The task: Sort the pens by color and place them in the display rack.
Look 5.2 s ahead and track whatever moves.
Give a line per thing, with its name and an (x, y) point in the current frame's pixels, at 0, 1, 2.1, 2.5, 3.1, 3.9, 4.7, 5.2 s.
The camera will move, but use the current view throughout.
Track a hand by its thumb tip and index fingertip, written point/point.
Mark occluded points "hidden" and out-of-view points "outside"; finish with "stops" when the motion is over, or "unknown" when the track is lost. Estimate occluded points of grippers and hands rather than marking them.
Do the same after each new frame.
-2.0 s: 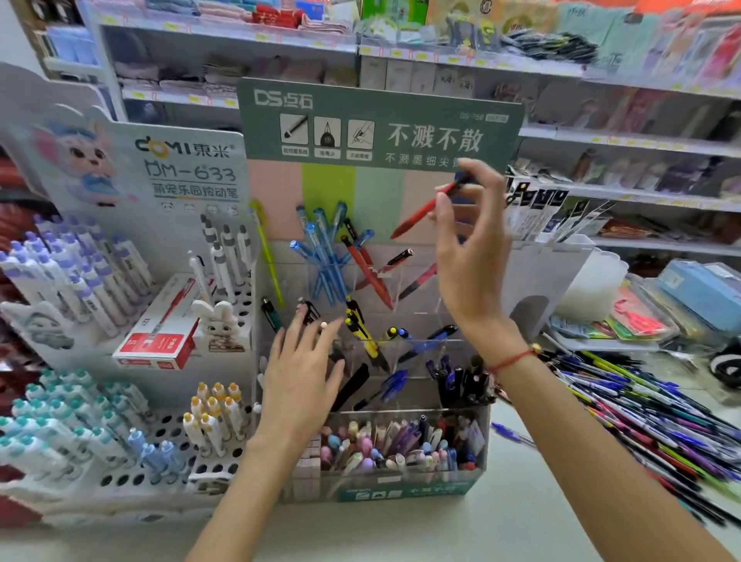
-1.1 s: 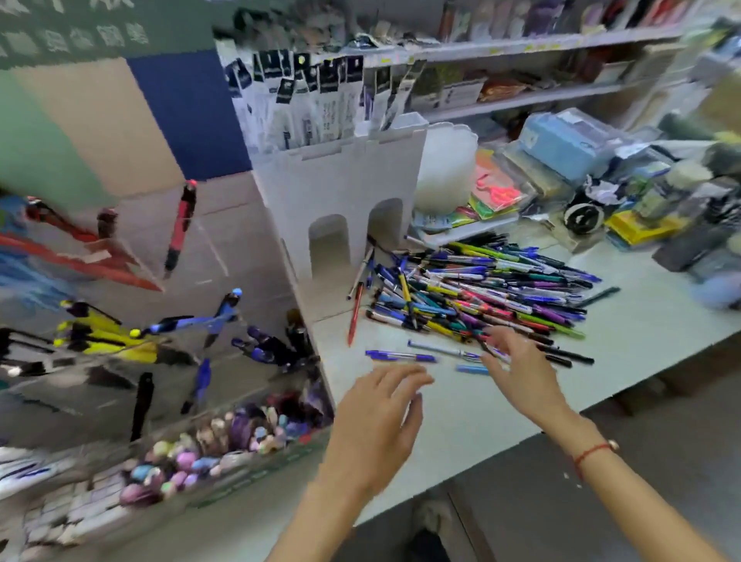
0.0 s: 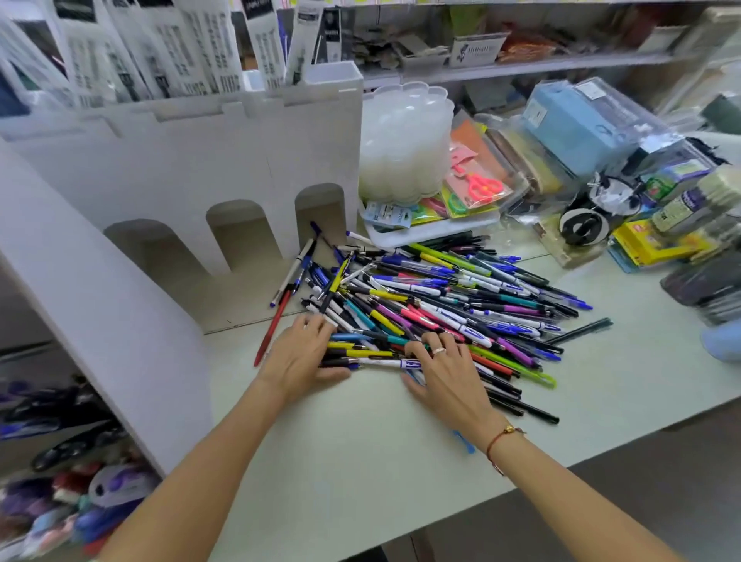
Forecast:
yellow and black pen: (359, 352) (355, 344) (352, 373) (332, 416) outside outside outside outside
second yellow and black pen: hidden hidden (279, 360) (262, 381) outside outside outside hidden
translucent light blue pen: hidden hidden (298, 391) (273, 402) outside outside outside outside
blue and black click pen: hidden hidden (293, 410) (285, 438) outside outside outside outside
left hand: (353, 370)/(334, 332) (347, 354)/(318, 373) (309, 357)/(320, 367) (292, 380)/(305, 386) outside/(2, 541) outside outside outside
right hand: (406, 373)/(413, 353) (411, 378)/(410, 356) (345, 331)/(342, 337) (318, 361)/(317, 366) (51, 457)/(34, 464) outside outside outside

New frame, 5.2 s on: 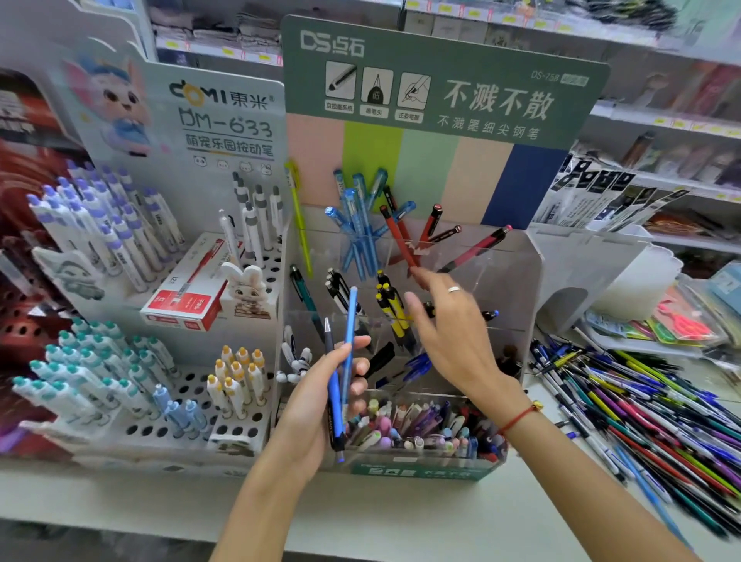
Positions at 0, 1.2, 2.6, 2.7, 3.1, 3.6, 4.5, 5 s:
translucent light blue pen: (348, 348) (372, 204) hidden hidden hidden hidden hidden hidden
blue and black click pen: (333, 394) (316, 369) (462, 318) (462, 318) hidden hidden hidden hidden
clear ballpoint with blue cap and grip: (539, 445) (539, 445) (539, 445) (539, 445) (539, 445) (539, 426) (580, 445) (556, 440)
second translucent light blue pen: (651, 495) (651, 495) (651, 495) (651, 495) (651, 495) (613, 461) (626, 422) (599, 410)
white pen with blue markings: hidden hidden hidden hidden hidden hidden (637, 373) (625, 391)
teal and black click pen: hidden hidden hidden hidden hidden hidden (646, 401) (624, 440)
white and black click pen: hidden hidden hidden hidden (580, 423) (593, 429) (621, 443) (596, 423)
left hand: (355, 344)/(378, 338) (306, 314)/(337, 333) (433, 332)/(433, 303) (477, 333)/(481, 311) (574, 448)/(571, 413) (549, 431)/(545, 424) (657, 416)/(653, 433) (624, 419)/(624, 432)
right hand: (408, 295)/(414, 270) (374, 166)/(382, 169) (506, 319)/(504, 292) (565, 350)/(563, 327) (663, 497)/(690, 471) (623, 491)/(640, 478) (623, 384)/(616, 386) (612, 389)/(595, 380)

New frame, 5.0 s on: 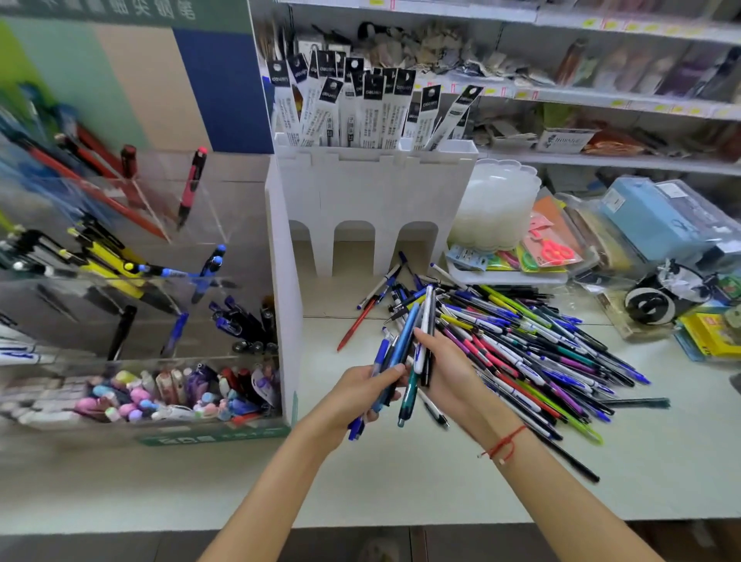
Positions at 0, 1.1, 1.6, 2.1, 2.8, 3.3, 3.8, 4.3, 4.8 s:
clear ballpoint with blue cap and grip: (369, 388) (91, 359) outside outside outside outside outside outside outside
second translucent light blue pen: (397, 353) (93, 368) (55, 345) outside outside outside outside hidden hidden
white pen with blue markings: (424, 330) (146, 289) (62, 230) outside outside outside outside outside outside
teal and black click pen: (415, 382) (201, 325) (109, 219) outside outside outside outside outside outside
slim black pen: hidden (94, 371) outside outside outside outside outside outside outside
white and black click pen: (383, 369) (43, 371) outside hidden hidden hidden hidden hidden outside
left hand: (407, 362)/(411, 375) (45, 402)/(59, 405) outside outside outside outside outside outside outside
right hand: (409, 330)/(395, 322) (144, 316)/(147, 324) (69, 265)/(77, 274) outside outside outside outside outside outside

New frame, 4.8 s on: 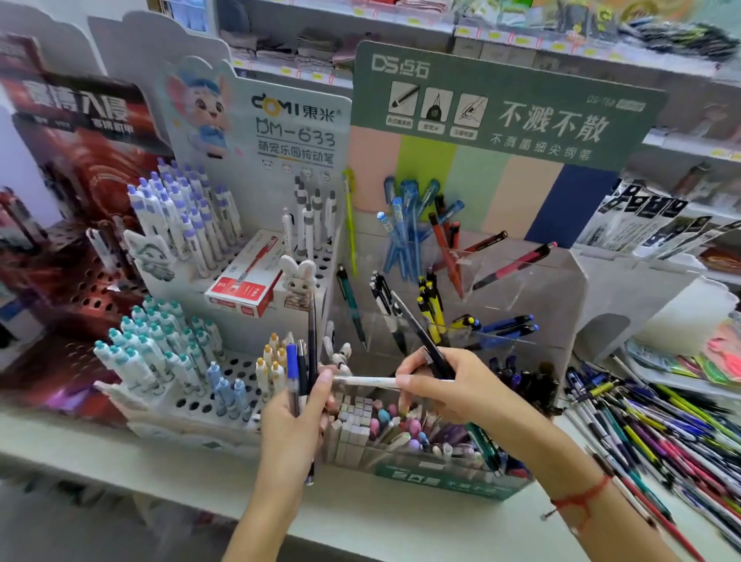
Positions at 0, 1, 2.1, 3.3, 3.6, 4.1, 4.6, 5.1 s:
clear ballpoint with blue cap and grip: (294, 388) (269, 414) (415, 373) (299, 398) (294, 408) (306, 413) (367, 404) (406, 376)
white pen with blue markings: (370, 381) (357, 360) (362, 365) (362, 365) (362, 365) (362, 365) hidden hidden
teal and black click pen: (447, 377) (371, 343) (530, 459) hidden hidden hidden (447, 395) (443, 413)
slim black pen: (313, 353) (294, 366) (456, 393) (402, 365) (419, 356) (402, 368) stops
white and black click pen: (303, 388) (282, 419) (423, 377) (311, 414) (306, 420) (318, 424) (379, 406) (414, 382)
left hand: (328, 369)/(337, 394) (304, 379)/(319, 368) (473, 370)/(455, 392) (322, 365)/(345, 372) (323, 376)/(337, 375) (339, 384)/(350, 379) (413, 403)/(422, 404) (449, 389)/(446, 383)
right hand: (397, 379)/(396, 381) (361, 354)/(368, 353) (496, 418)/(482, 387) (417, 348)/(418, 345) (440, 337)/(438, 329) (402, 370)/(406, 348) (452, 348)/(423, 344) (436, 366)/(418, 341)

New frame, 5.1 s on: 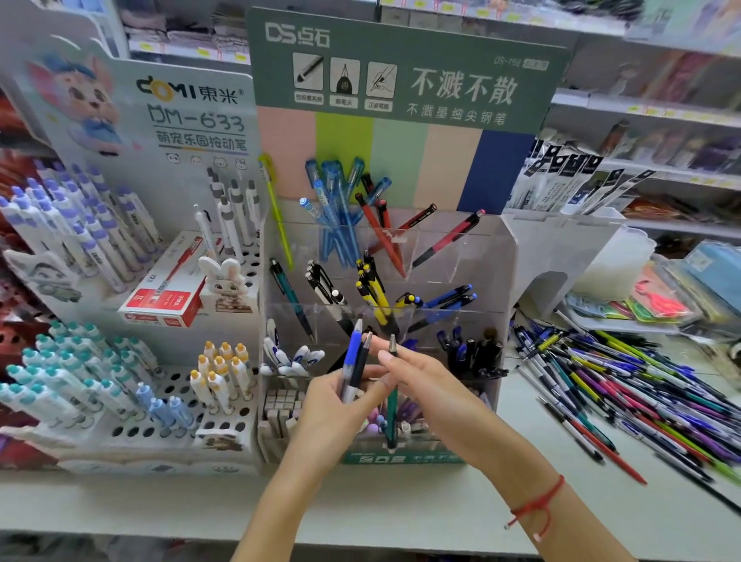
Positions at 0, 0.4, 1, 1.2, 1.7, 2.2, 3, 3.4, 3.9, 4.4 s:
clear ballpoint with blue cap and grip: (348, 365) (270, 364) (228, 408) (241, 396) (275, 401) (264, 421) (408, 372) (394, 357) (399, 357) hidden
teal and black click pen: (393, 394) (328, 305) (294, 293) (294, 293) (294, 293) (294, 293) (294, 293) (294, 293) (294, 293) hidden
white and black click pen: (359, 369) (283, 375) (240, 410) (254, 395) (374, 282) (327, 288) (327, 295) hidden hidden hidden
left hand: (391, 371)/(390, 365) (286, 325)/(310, 330) (222, 365)/(253, 354) (223, 357)/(264, 341) (278, 361)/(299, 355) (255, 384)/(283, 375) (373, 378)/(381, 372) (358, 398)/(354, 378) (378, 402)/(380, 379) (570, 417)/(579, 400)
right hand: (375, 351)/(356, 328) (354, 321)/(347, 310) (277, 266)/(270, 232) (266, 344)/(280, 350) (379, 282)/(376, 264) (338, 278)/(325, 261) (428, 374)/(426, 373) (392, 355)/(400, 354) (454, 397)/(458, 378) (609, 459)/(615, 430)

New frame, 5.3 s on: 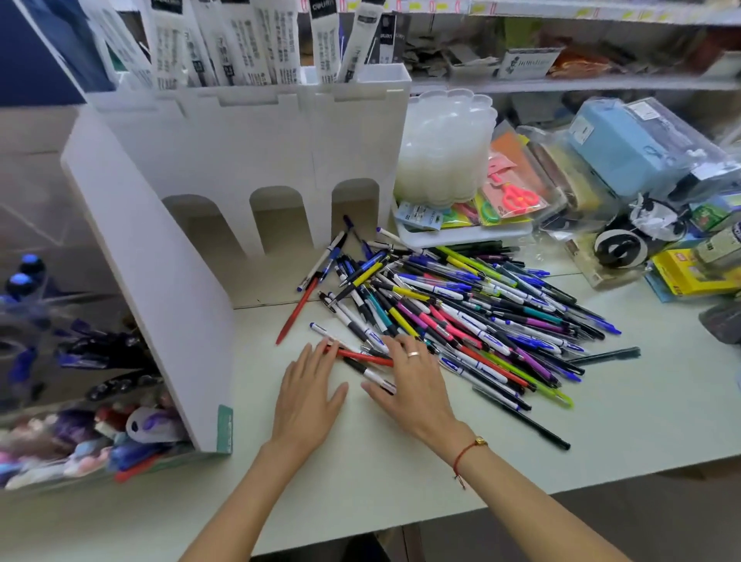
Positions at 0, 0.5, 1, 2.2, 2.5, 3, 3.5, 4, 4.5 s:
orange-red pen: (366, 358) (366, 358) (368, 360) outside outside outside outside outside outside
bunch of white and black pens: hidden hidden (363, 353) outside outside outside outside outside outside
second white and black click pen: (370, 374) (370, 374) (373, 371) outside outside outside outside outside outside
left hand: (343, 377)/(332, 334) (333, 351)/(366, 313) (347, 365)/(334, 349) outside outside outside outside outside outside
right hand: (363, 378)/(381, 341) (385, 399)/(383, 349) (410, 365)/(388, 332) outside outside outside outside outside outside

